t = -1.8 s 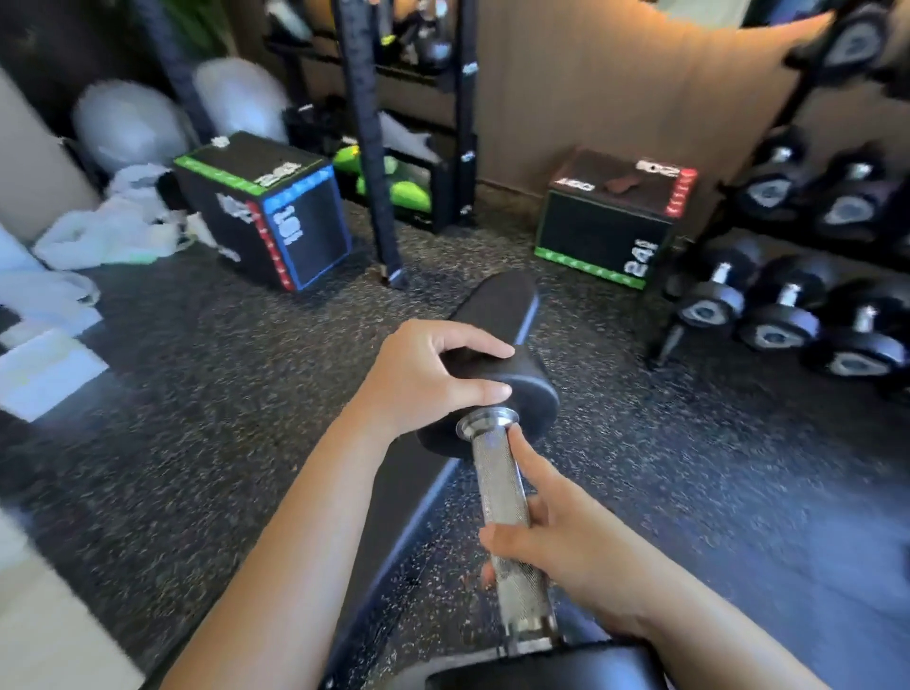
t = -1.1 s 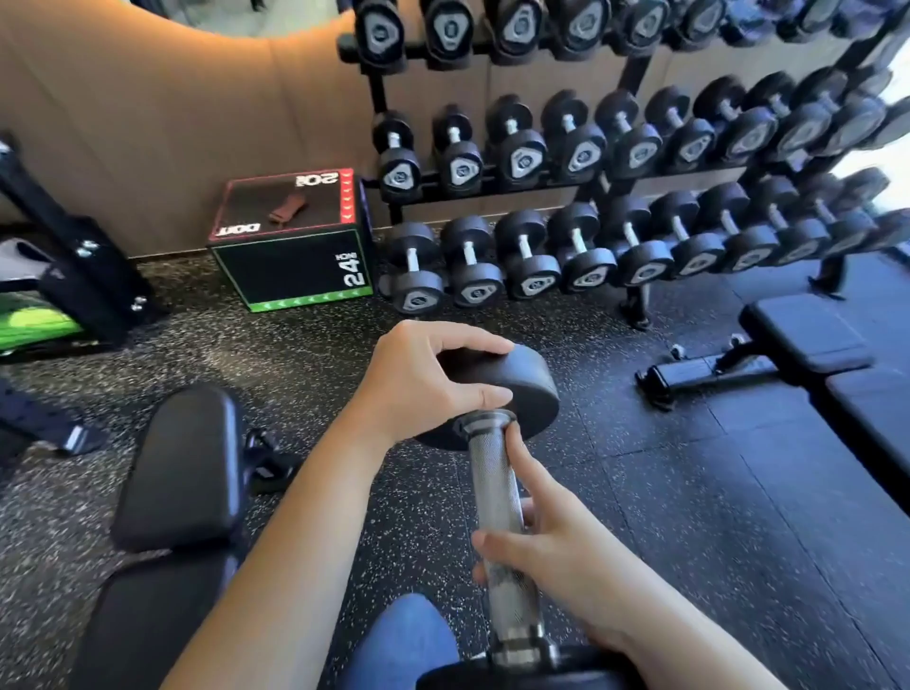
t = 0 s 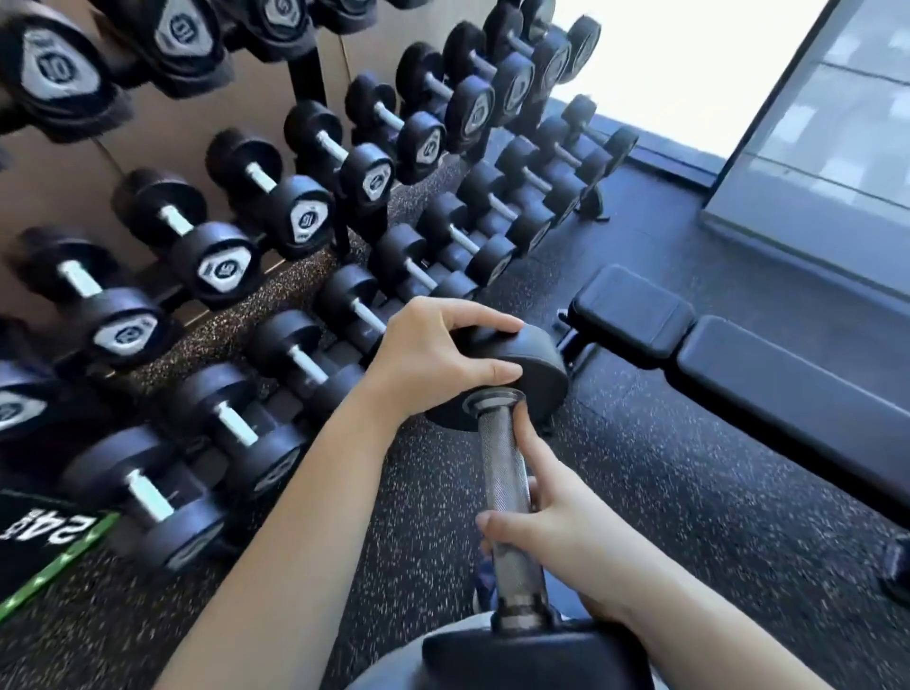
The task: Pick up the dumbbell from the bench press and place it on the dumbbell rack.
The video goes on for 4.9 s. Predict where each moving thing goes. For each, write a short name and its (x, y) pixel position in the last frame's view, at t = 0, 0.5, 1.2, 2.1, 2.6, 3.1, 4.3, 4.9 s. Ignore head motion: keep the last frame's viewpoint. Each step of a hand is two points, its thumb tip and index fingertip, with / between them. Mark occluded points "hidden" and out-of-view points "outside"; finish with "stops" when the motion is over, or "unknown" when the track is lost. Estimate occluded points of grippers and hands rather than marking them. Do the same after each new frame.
black dumbbell marked 4: (508, 501) (499, 224) (446, 81) (505, 10) (502, 29) (534, 26) outside outside
left hand: (525, 369)/(530, 322) (512, 148)/(515, 119) (459, 21)/(464, 3) outside outside outside outside outside
right hand: (475, 517)/(503, 385) (476, 250)/(495, 175) (433, 101)/(459, 45) (492, 30)/outside (488, 49)/(507, 2) (520, 40)/(532, 11) outside outside

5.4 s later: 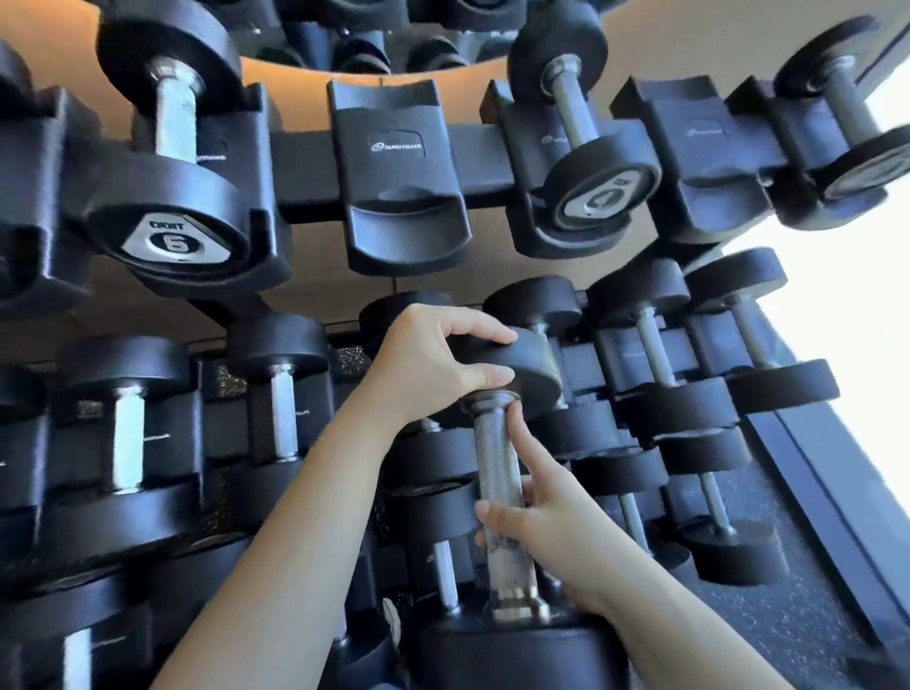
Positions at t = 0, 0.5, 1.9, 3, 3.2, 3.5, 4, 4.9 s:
black dumbbell marked 4: (502, 495) (434, 266) (402, 143) (397, 118) stops
left hand: (512, 373)/(521, 336) (427, 143)/(431, 101) (377, 32)/(379, 2) (388, 196)/(379, 138) (391, 194)/(385, 135) (387, 189)/(390, 131) (383, 217)/(365, 157) (291, 470)/(279, 417)
right hand: (471, 498)/(506, 385) (405, 264)/(427, 184) (374, 132)/(396, 56) (428, 194)/(425, 145) (434, 196)/(433, 150) (433, 197)/(434, 154) (444, 217)/(454, 162) (342, 454)/(336, 393)

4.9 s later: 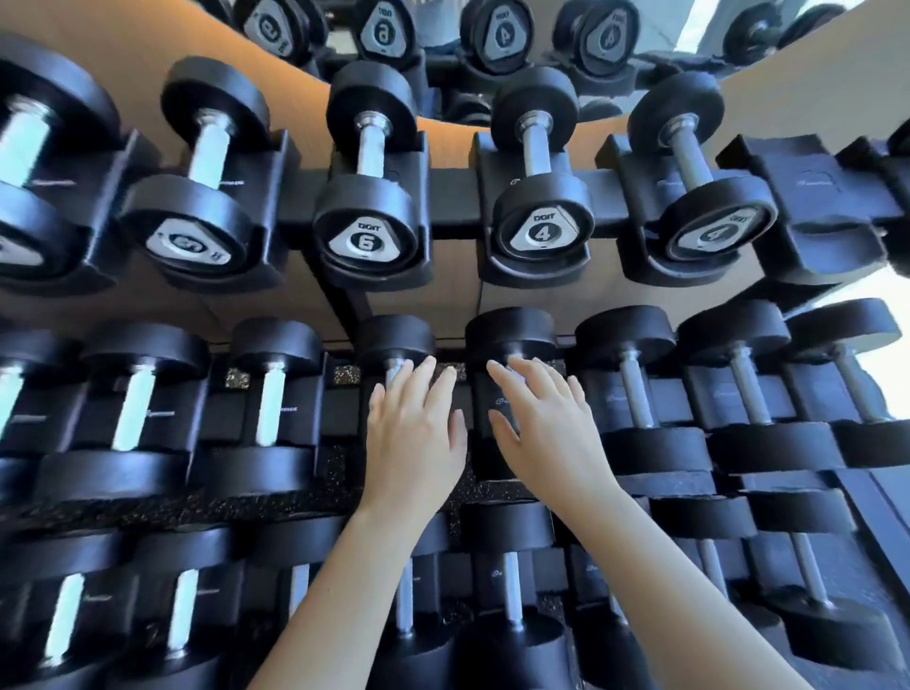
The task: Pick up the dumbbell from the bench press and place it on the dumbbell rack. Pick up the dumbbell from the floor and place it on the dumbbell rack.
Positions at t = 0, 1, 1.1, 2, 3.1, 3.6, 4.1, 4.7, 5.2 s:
left hand: (450, 419)/(446, 374) outside outside unknown
right hand: (494, 410)/(492, 361) outside outside unknown

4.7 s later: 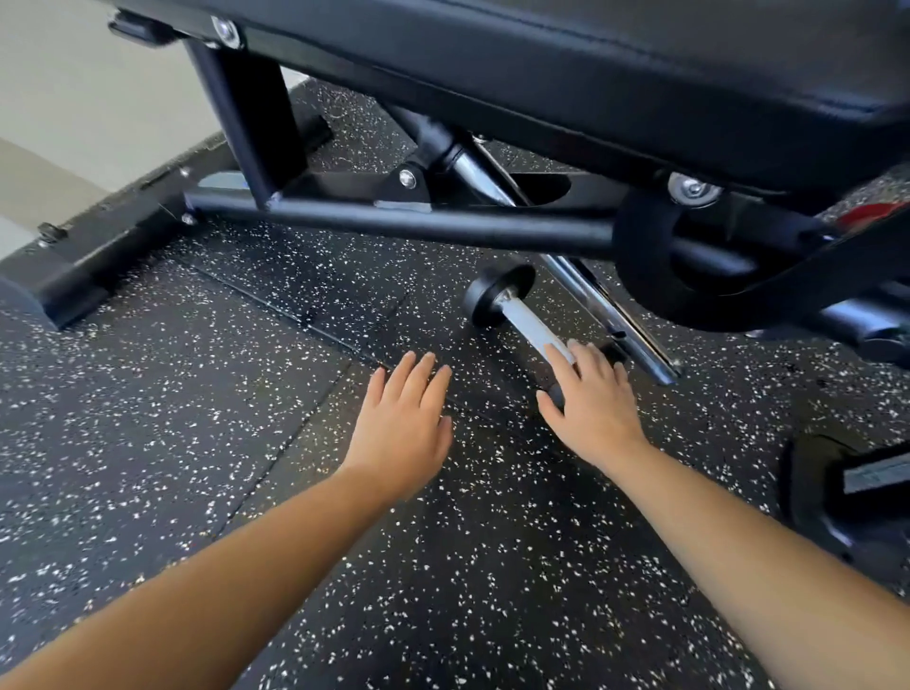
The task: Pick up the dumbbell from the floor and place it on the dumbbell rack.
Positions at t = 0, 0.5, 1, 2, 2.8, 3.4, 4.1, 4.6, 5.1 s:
small black dumbbell with thin ends: (539, 333) (525, 345) (481, 371) (413, 413) (394, 450) (417, 486) (450, 526) hidden hidden
left hand: (448, 410)/(442, 357) (456, 430)/(448, 376) (437, 459)/(432, 400) (349, 452)/(340, 393) (309, 447)/(289, 388) (338, 424)/(314, 348) (337, 420)/(354, 334) unknown
right hand: (541, 389)/(549, 343) (520, 436)/(519, 380) (504, 454)/(505, 405) (387, 436)/(385, 376) (383, 467)/(341, 390) (362, 522)/(375, 392) (379, 579)/(376, 402) unknown

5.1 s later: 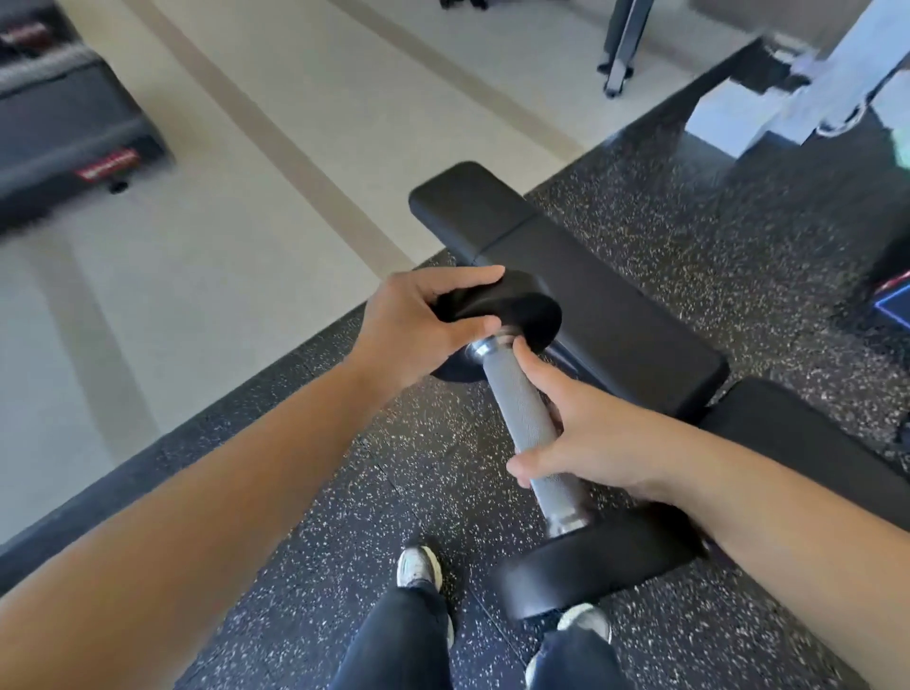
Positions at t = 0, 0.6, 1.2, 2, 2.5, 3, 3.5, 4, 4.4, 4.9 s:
small black dumbbell with thin ends: (530, 427) (219, 388) outside hidden hidden hidden hidden hidden hidden hidden
left hand: (497, 326)/(505, 269) (157, 255)/(132, 195) outside unknown
right hand: (504, 470)/(504, 331) (189, 453)/(191, 279) (25, 538)/outside unknown

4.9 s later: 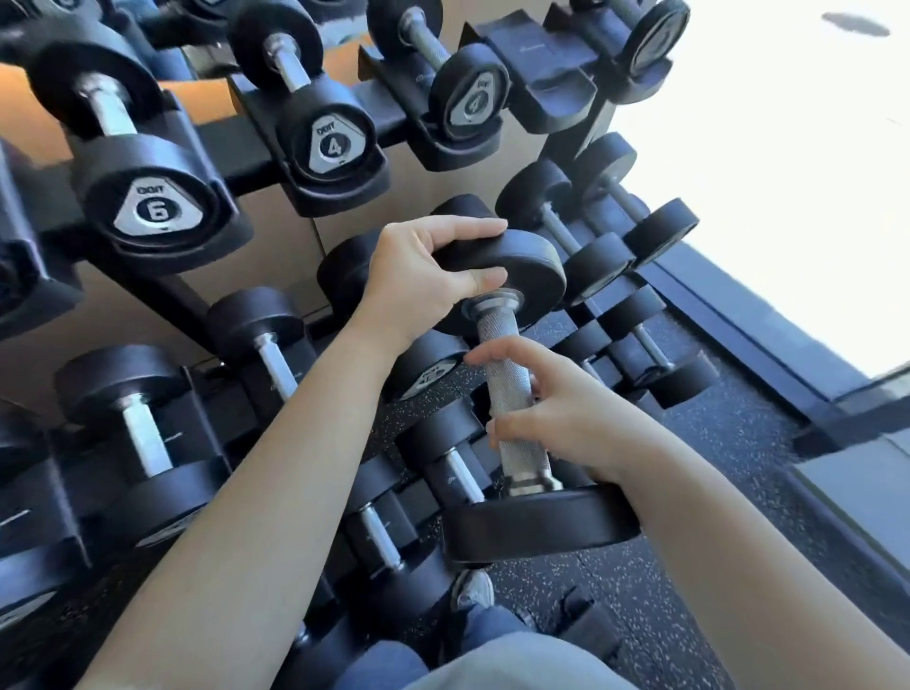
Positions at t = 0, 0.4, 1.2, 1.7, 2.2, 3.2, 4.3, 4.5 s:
small black dumbbell with thin ends: (512, 394) (524, 364) (521, 498) (612, 411) (773, 235) (657, 206) (643, 77) (619, 61)
left hand: (508, 274)/(507, 221) (523, 251)/(523, 199) (556, 376)/(570, 325) (636, 313)/(655, 269) (765, 158)/(780, 113) (655, 134)/(657, 99) (618, 27)/outside (599, 6)/outside
right hand: (492, 423)/(461, 360) (500, 392)/(474, 329) (487, 518)/(479, 442) (583, 432)/(573, 370) (749, 258)/(731, 213) (635, 229)/(620, 188) (634, 103)/(618, 68) (612, 84)/(594, 51)

